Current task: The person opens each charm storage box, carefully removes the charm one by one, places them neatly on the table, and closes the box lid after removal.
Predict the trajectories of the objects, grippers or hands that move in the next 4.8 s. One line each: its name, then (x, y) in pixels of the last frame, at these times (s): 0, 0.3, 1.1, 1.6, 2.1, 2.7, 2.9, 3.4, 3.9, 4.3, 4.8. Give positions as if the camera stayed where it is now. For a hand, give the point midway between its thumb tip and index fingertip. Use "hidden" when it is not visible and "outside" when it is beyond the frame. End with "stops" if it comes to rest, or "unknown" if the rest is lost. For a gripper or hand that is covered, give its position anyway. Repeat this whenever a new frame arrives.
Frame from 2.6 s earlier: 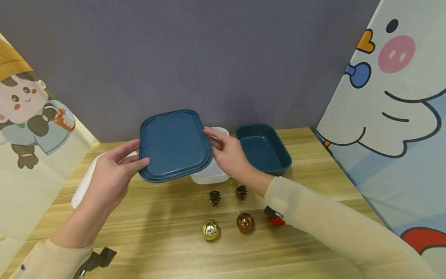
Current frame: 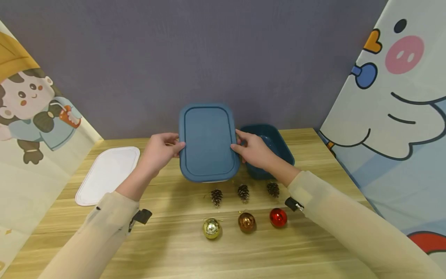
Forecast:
left hand: (183, 139) (189, 142) (194, 149) (193, 151) (193, 151) (194, 152) (194, 151) (194, 152) stops
right hand: (234, 136) (234, 137) (232, 150) stops

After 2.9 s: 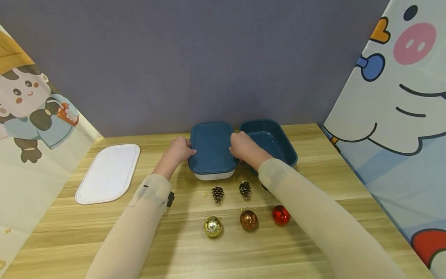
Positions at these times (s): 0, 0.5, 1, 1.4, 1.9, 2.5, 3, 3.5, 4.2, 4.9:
white box lid: (109, 173) (109, 173) (109, 173) (109, 173) (109, 173) (109, 173) (110, 171) (115, 172) (134, 182) (142, 188)
left hand: (194, 148) (194, 149) (194, 148) (194, 152) (192, 152) (138, 141) (105, 169) (112, 179) (126, 188) (118, 187)
right hand: (233, 149) (232, 149) (232, 149) (232, 149) (233, 150) (201, 143) (160, 173) (157, 189) (158, 191) (172, 193)

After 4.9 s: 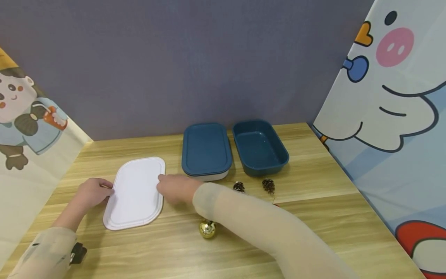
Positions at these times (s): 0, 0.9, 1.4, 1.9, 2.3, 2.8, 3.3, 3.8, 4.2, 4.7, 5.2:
white box lid: (136, 191) (136, 193) (129, 184) (142, 168) (164, 165) (185, 163) (204, 163) stops
right hand: (166, 195) (168, 188) (157, 174) (173, 153) (198, 149) (222, 149) (238, 148) (236, 155) stops

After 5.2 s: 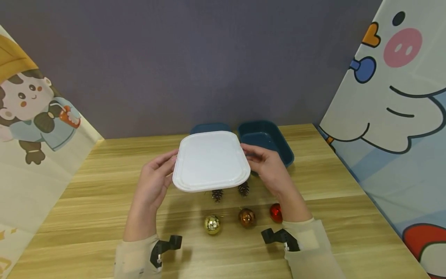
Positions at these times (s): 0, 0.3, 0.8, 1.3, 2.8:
white box lid: (211, 160) (212, 160) (213, 158) (218, 144) hidden
left hand: (177, 154) (178, 154) (179, 154) (188, 150) unknown

